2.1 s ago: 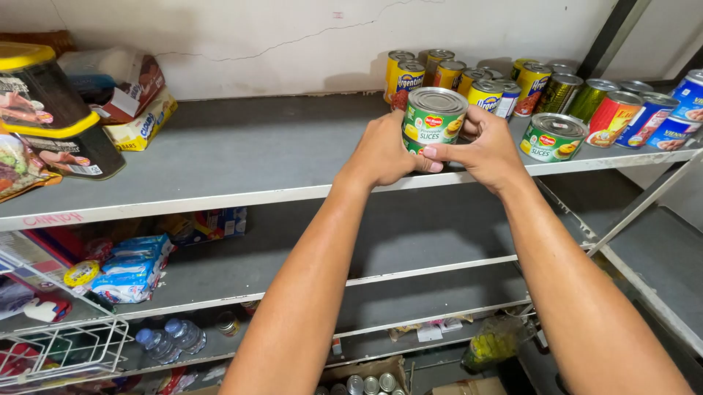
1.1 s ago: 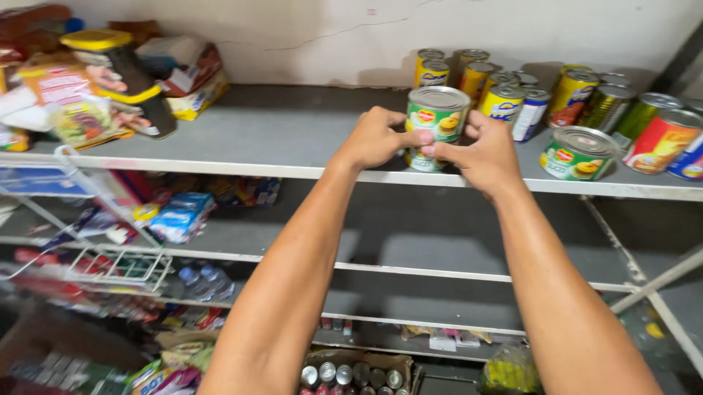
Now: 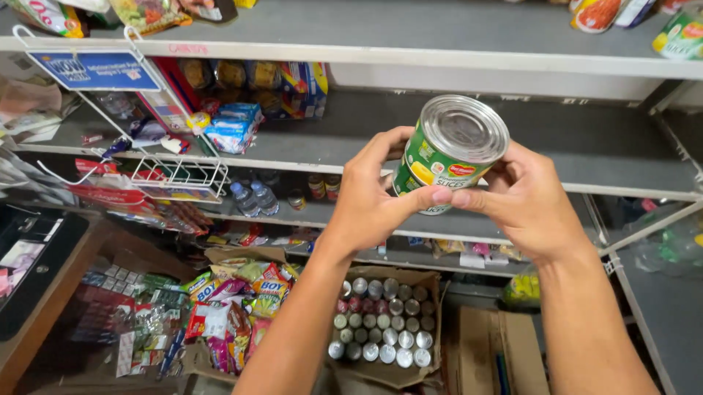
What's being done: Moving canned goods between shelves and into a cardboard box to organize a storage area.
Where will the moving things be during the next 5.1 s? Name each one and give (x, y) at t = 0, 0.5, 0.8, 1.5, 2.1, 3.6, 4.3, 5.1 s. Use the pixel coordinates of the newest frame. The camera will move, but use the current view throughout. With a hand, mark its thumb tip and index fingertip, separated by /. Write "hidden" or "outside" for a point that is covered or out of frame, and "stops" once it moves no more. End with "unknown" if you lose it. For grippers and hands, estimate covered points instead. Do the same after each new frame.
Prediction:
green Del Monte pineapple can: (454, 146) (385, 217) (398, 239) (426, 273) (423, 290) (417, 290) (416, 289) (429, 290)
green Del Monte pineapple can: (426, 201) (372, 257) (388, 275) hidden hidden (411, 298) stops
left hand: (446, 191)/(421, 131) (383, 254)/(366, 201) (391, 268)/(381, 222) (420, 296)/(412, 262) (417, 302)/(419, 283) (400, 301)/(408, 283) (401, 300)/(402, 286) (398, 306)/(401, 290)
right hand: (452, 198)/(454, 142) (386, 256)/(392, 205) (397, 272)/(403, 228) (424, 296)/(430, 264) (417, 306)/(424, 287) (408, 300)/(420, 289) (409, 302)/(424, 289) (419, 295)/(437, 287)

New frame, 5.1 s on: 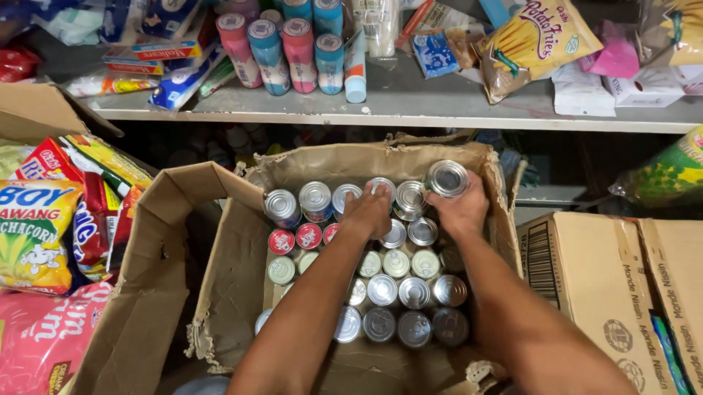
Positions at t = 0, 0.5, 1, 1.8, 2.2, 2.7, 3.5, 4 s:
green Del Monte pineapple can: (447, 180) (447, 201) (446, 200) (433, 192) (425, 187) stops
left hand: (382, 219)/(387, 188) (398, 226)/(400, 206) (405, 223)/(401, 201) (418, 198)/(411, 201) outside unknown
right hand: (425, 194)/(462, 174) (428, 215)/(474, 194) (433, 216)/(461, 199) (440, 192)/(450, 186) outside unknown

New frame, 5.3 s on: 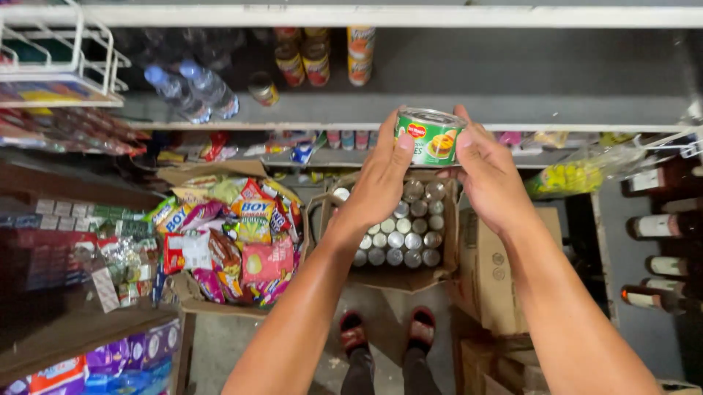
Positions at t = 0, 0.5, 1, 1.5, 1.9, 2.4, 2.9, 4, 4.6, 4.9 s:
green Del Monte can with price sticker: (428, 137) (369, 186) (350, 197) (356, 211) (349, 208) (340, 201) (344, 204) (337, 217) stops
left hand: (404, 137)/(402, 107) (367, 194)/(362, 173) (348, 203)/(342, 190) (358, 218)/(350, 202) (352, 214)/(346, 200) (344, 197)/(335, 188) (347, 203)/(342, 194) (358, 241)/(359, 243) (358, 262)/(361, 268) (379, 265)/(380, 269)
right hand: (467, 131)/(449, 112) (382, 208)/(390, 171) (362, 207)/(362, 183) (362, 219)/(360, 198) (351, 216)/(352, 192) (346, 206)/(349, 189) (352, 207)/(351, 193) (365, 240)/(361, 226) (374, 250)/(373, 250) (413, 234)/(407, 238)

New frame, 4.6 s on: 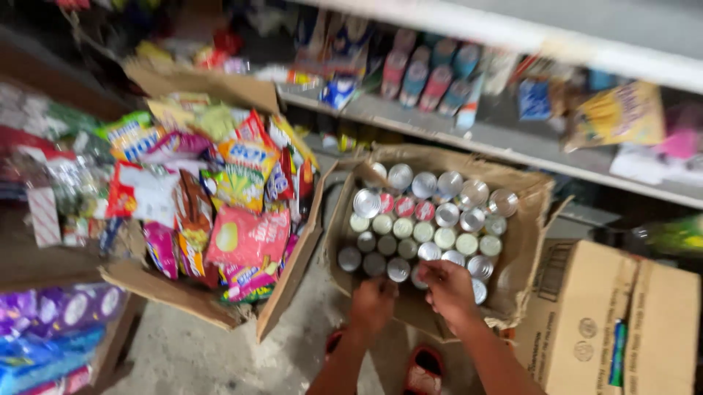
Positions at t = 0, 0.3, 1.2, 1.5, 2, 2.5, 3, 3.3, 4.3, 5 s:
left hand: (393, 282)/(394, 290) (451, 314)/(447, 319) unknown
right hand: (421, 272)/(418, 271) (550, 280)/(528, 283) unknown

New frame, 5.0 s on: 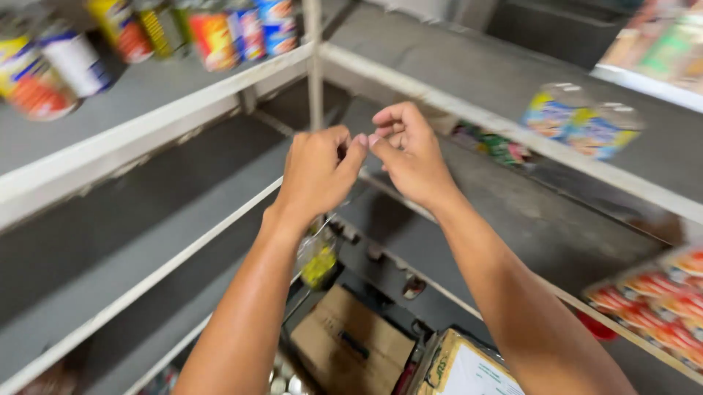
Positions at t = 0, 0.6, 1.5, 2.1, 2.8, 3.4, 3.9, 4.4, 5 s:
green Del Monte can with price sticker: outside outside outside outside outside (236, 389) (232, 375) (227, 384) (227, 384)
left hand: (365, 140)/(347, 159) outside outside outside outside outside/(232, 394) outside/(242, 390) (254, 388)/(240, 379) outside
right hand: (369, 139)/(378, 121) (98, 366)/(99, 344) outside outside outside (238, 393)/(245, 368) (235, 380)/(235, 361) (260, 365)/(254, 346) (272, 372)/(271, 358)

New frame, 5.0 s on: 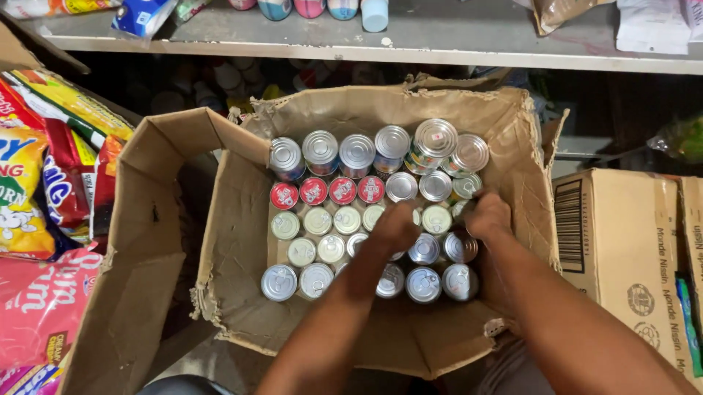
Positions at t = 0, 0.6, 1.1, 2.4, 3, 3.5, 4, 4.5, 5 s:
green Del Monte can with price sticker: (434, 142) (434, 142) (434, 142) (438, 151) (438, 140) (438, 140) (428, 159) (454, 154) (459, 155)
left hand: (411, 226)/(416, 205) (424, 259)/(435, 225) (427, 264)/(437, 229) (425, 199)/(409, 163) (412, 206)/(416, 217) (372, 294)/(366, 293) (405, 212)/(402, 202) (445, 187)/(435, 156) (439, 191)/(451, 168)
right hand: (463, 213)/(478, 195) (456, 205)/(478, 189) (447, 200)/(471, 179) (447, 179)/(450, 154) (471, 171)/(469, 185) (412, 263)/(430, 298) (427, 192)/(457, 160) (431, 186)/(453, 170) (446, 195)/(460, 181)

